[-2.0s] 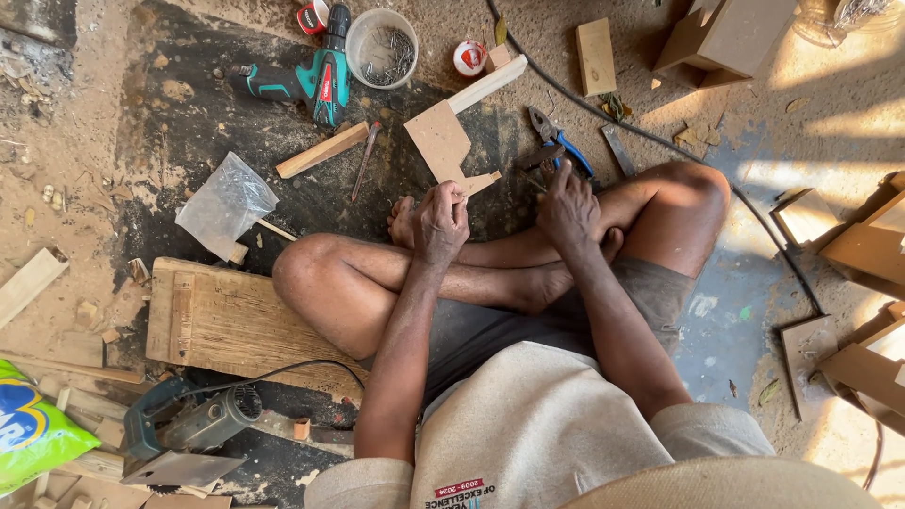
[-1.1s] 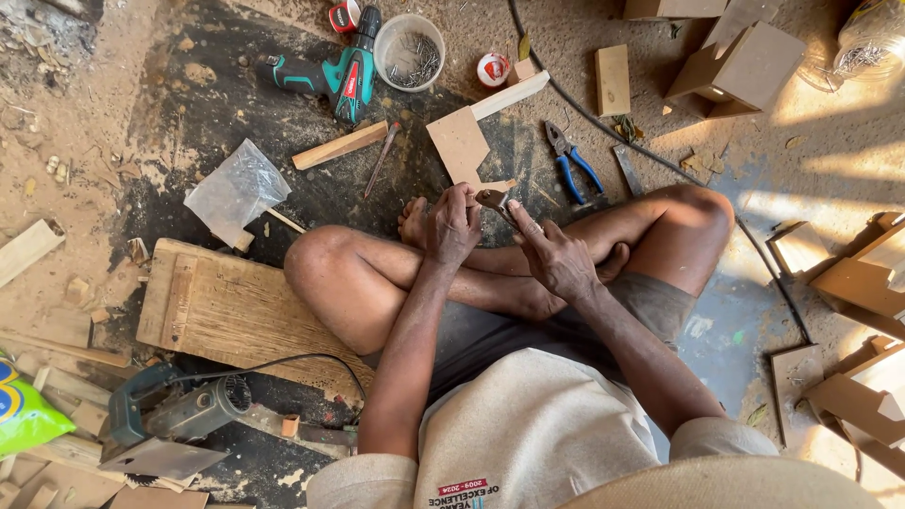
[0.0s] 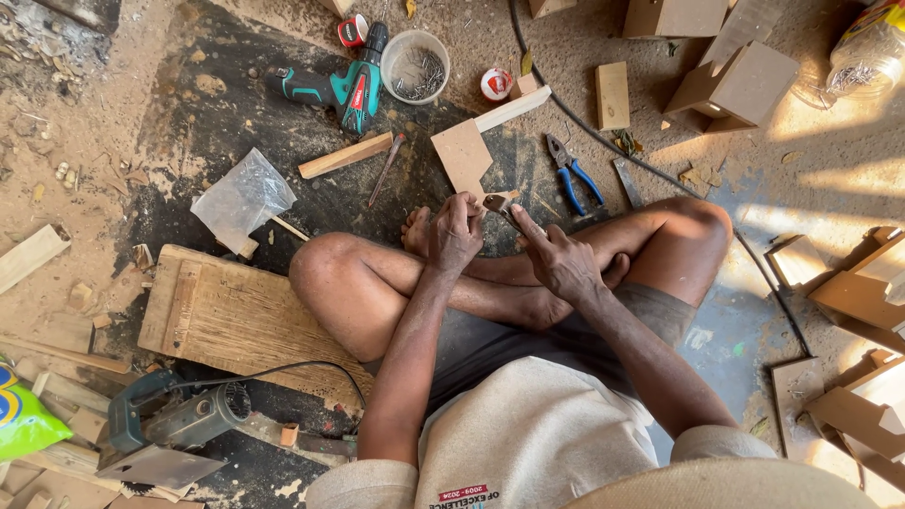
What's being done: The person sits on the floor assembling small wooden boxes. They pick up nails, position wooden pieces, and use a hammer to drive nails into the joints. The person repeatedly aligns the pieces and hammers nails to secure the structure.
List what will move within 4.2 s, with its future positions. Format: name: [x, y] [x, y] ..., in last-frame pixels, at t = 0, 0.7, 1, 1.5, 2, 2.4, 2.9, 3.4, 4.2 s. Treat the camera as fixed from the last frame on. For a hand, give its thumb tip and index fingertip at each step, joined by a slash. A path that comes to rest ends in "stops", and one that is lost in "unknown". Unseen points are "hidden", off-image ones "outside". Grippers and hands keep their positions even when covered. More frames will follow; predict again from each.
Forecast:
small hammer: [509, 212] [521, 207] [550, 203] [551, 196] [540, 179] [535, 178] [529, 179] [525, 174] [513, 216]
wooden box assembly with long base: [471, 151] [471, 151] [474, 146] [462, 158] [448, 170] stops
left hand: [478, 213]/[471, 201] [478, 215]/[471, 197] [453, 196]/[501, 173] [463, 231]/[514, 179] [470, 231]/[502, 163] [478, 235]/[505, 164] [483, 238]/[506, 164] stops
right hand: [521, 246]/[519, 209] [530, 236]/[543, 194] [553, 229]/[562, 200] [554, 220]/[562, 196] [517, 211]/[527, 206] [508, 211]/[526, 192] [503, 208]/[522, 190] [498, 202]/[519, 186] [530, 255]/[535, 214]

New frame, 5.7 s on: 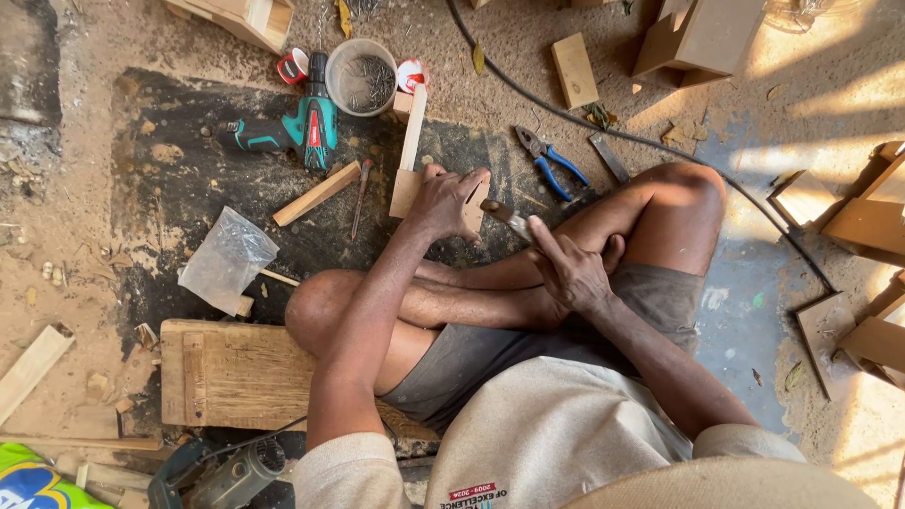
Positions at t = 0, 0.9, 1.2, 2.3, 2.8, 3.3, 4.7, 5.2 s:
small hammer: [512, 221] [538, 207] [566, 193] [565, 164] [563, 161] [564, 165] [575, 173] [574, 172]
left hand: [480, 245]/[485, 167] [480, 244]/[485, 166] [487, 226]/[479, 163] [388, 65]/[375, 48] [390, 60]/[379, 61] [384, 66]/[379, 62] [475, 191]/[462, 155] [473, 191]/[464, 157]
right hand: [535, 256]/[538, 218] [547, 252]/[560, 208] [568, 232]/[587, 191] [566, 203]/[577, 165] [565, 195]/[576, 161] [567, 200]/[580, 163] [577, 212]/[589, 175] [577, 211]/[589, 174]

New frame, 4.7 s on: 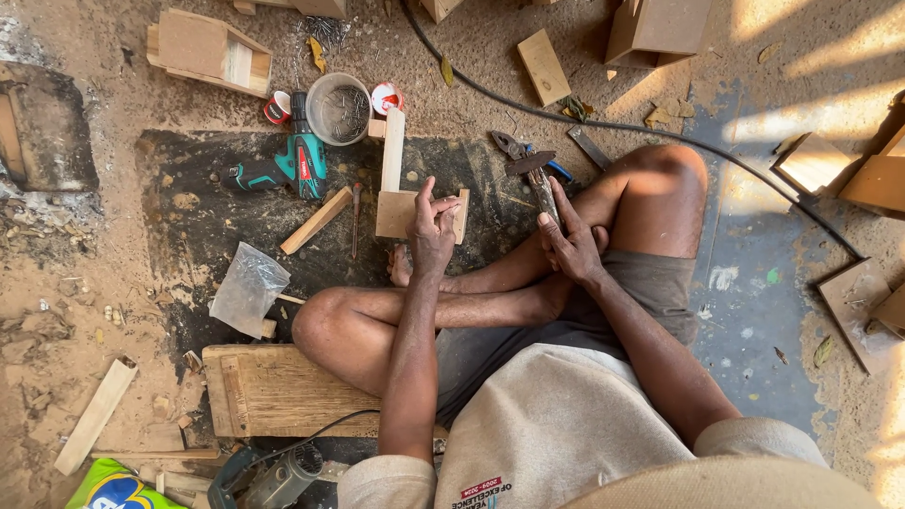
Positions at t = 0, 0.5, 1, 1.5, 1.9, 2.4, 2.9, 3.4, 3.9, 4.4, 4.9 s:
small hammer: [539, 181] [539, 179] [527, 189] [480, 212] [486, 209] [485, 211] [491, 208] [488, 211] [484, 216] stops
left hand: [450, 208]/[430, 177] [449, 207]/[433, 178] [461, 208]/[445, 193] [456, 209]/[445, 199] [457, 210]/[444, 201] [458, 210]/[444, 199] [463, 213]/[443, 193] [468, 228]/[451, 216] stops
right hand: [544, 220]/[555, 179] [544, 218]/[556, 178] [535, 227]/[552, 184] [509, 248]/[500, 210] [509, 248]/[504, 209] [509, 246]/[503, 207] [514, 249]/[514, 208] [511, 250]/[513, 212] [509, 251]/[503, 210] stops

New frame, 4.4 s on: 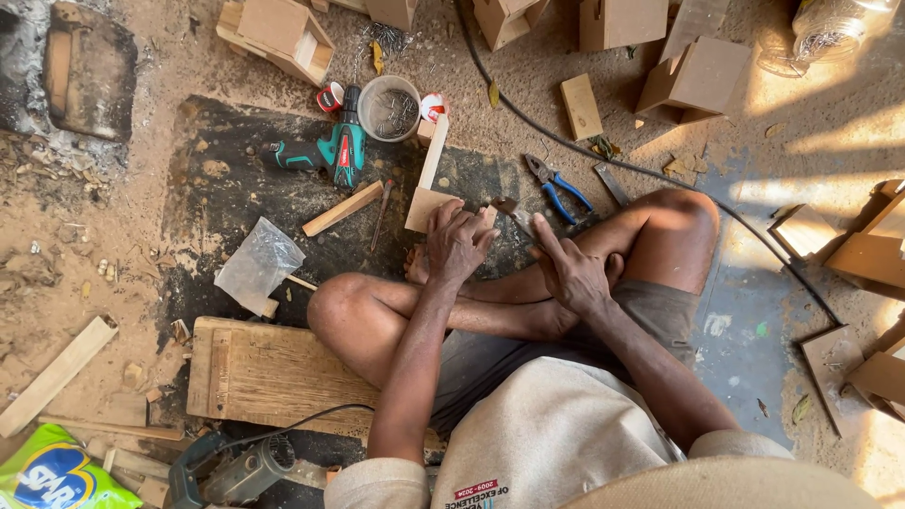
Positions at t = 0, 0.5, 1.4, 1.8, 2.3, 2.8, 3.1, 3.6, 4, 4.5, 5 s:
small hammer: [518, 216] [512, 223] [546, 227] [551, 226] [548, 224] [560, 211] [557, 206] [541, 209] [521, 191] [538, 203] [538, 203]
wooden box assembly with long base: [437, 202] [435, 202] [456, 194] [459, 208] [453, 211] [355, 160] [204, 159] [209, 187] stops
wooden box assembly with long base: [868, 247] [868, 247] [868, 247] [868, 247] [868, 247] [868, 247] [868, 247] [868, 247] [868, 247] [868, 247] [888, 252]
left hand: [495, 233]/[482, 222] [496, 232]/[483, 217] [483, 218]/[469, 205] [466, 222]/[459, 229] [480, 267]/[433, 217] [380, 227]/[318, 191] [232, 192]/[172, 180] [222, 196]/[134, 206] [269, 225]/[230, 219] unknown
right hand: [536, 255]/[544, 218] [534, 260]/[535, 221] [561, 268]/[573, 226] [563, 264]/[577, 224] [559, 265]/[572, 223] [562, 249]/[576, 208] [558, 244]/[572, 203] [530, 239]/[549, 208] [535, 220]/[546, 188] [853, 266]/outside [903, 277]/outside

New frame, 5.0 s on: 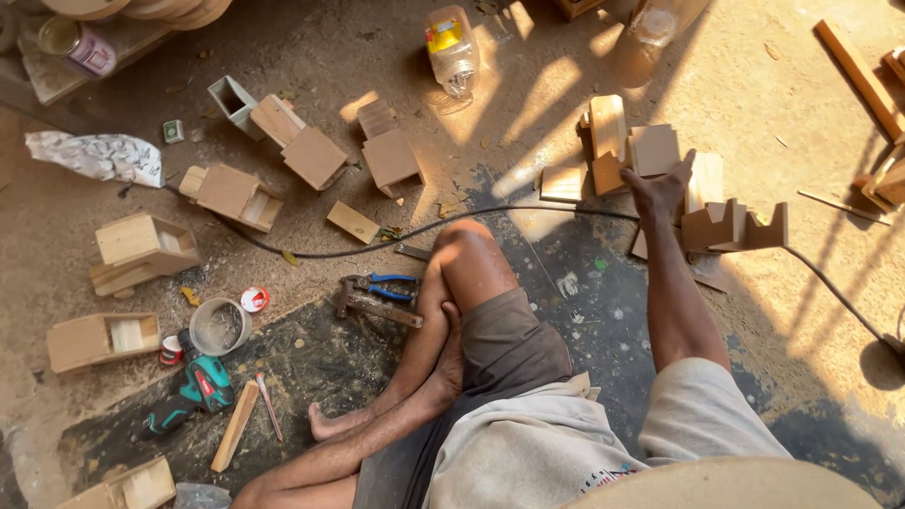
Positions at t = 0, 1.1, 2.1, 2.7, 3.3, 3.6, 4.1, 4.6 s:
wooden box assembly with long base: [618, 147] [328, 363] [334, 355] [334, 356] [334, 356] [336, 355] [346, 340] [346, 340]
square wooden panel: [653, 150] [332, 347] [337, 340] [341, 341] [338, 339] [338, 340] [250, 386] [211, 375]
left hand: [188, 486]/[156, 499] outside [306, 379]/[286, 375] [321, 333]/[329, 344] [316, 330]/[323, 340] [304, 322]/[315, 353] [213, 388]/[239, 383] [172, 387]/[194, 377]
right hand: [614, 165]/[704, 141] [359, 368]/[311, 301] [350, 359]/[351, 330] [351, 367]/[343, 337] [350, 362]/[341, 333] [349, 361]/[344, 329] [332, 311]/[330, 284] [236, 306]/[208, 289]

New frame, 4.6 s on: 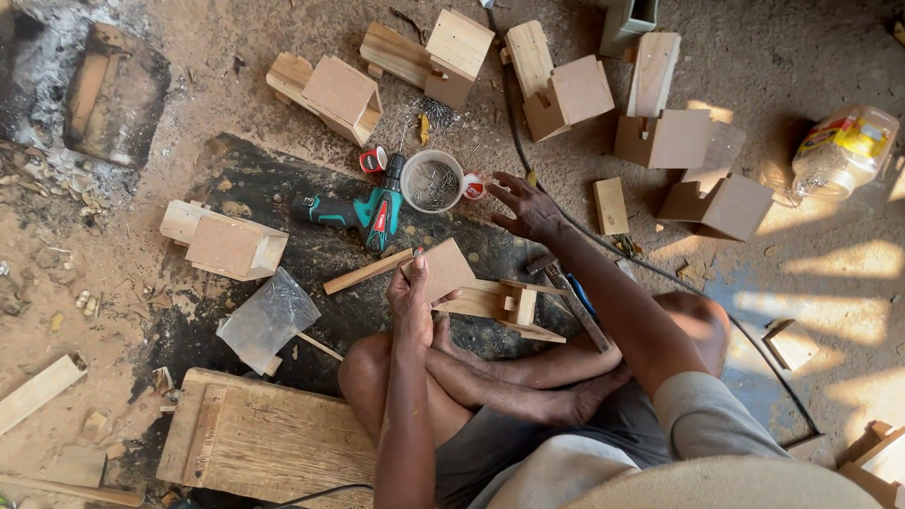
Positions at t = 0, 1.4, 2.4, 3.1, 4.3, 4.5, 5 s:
square wooden panel: [440, 269] [440, 258] [439, 261] [442, 260] [490, 312] [514, 341] [553, 400]
left hand: [418, 258]/[428, 258] [423, 247]/[434, 253] [425, 248]/[435, 254] [427, 249]/[437, 253] [493, 318]/[482, 305] [513, 348]/[509, 338] [547, 407]/[550, 400]
right hand: [487, 218]/[481, 183] [466, 201]/[457, 170] [476, 199]/[474, 170] [473, 200]/[475, 169] [518, 352]/[519, 305] [536, 381]/[540, 342] [574, 394]/[587, 368]

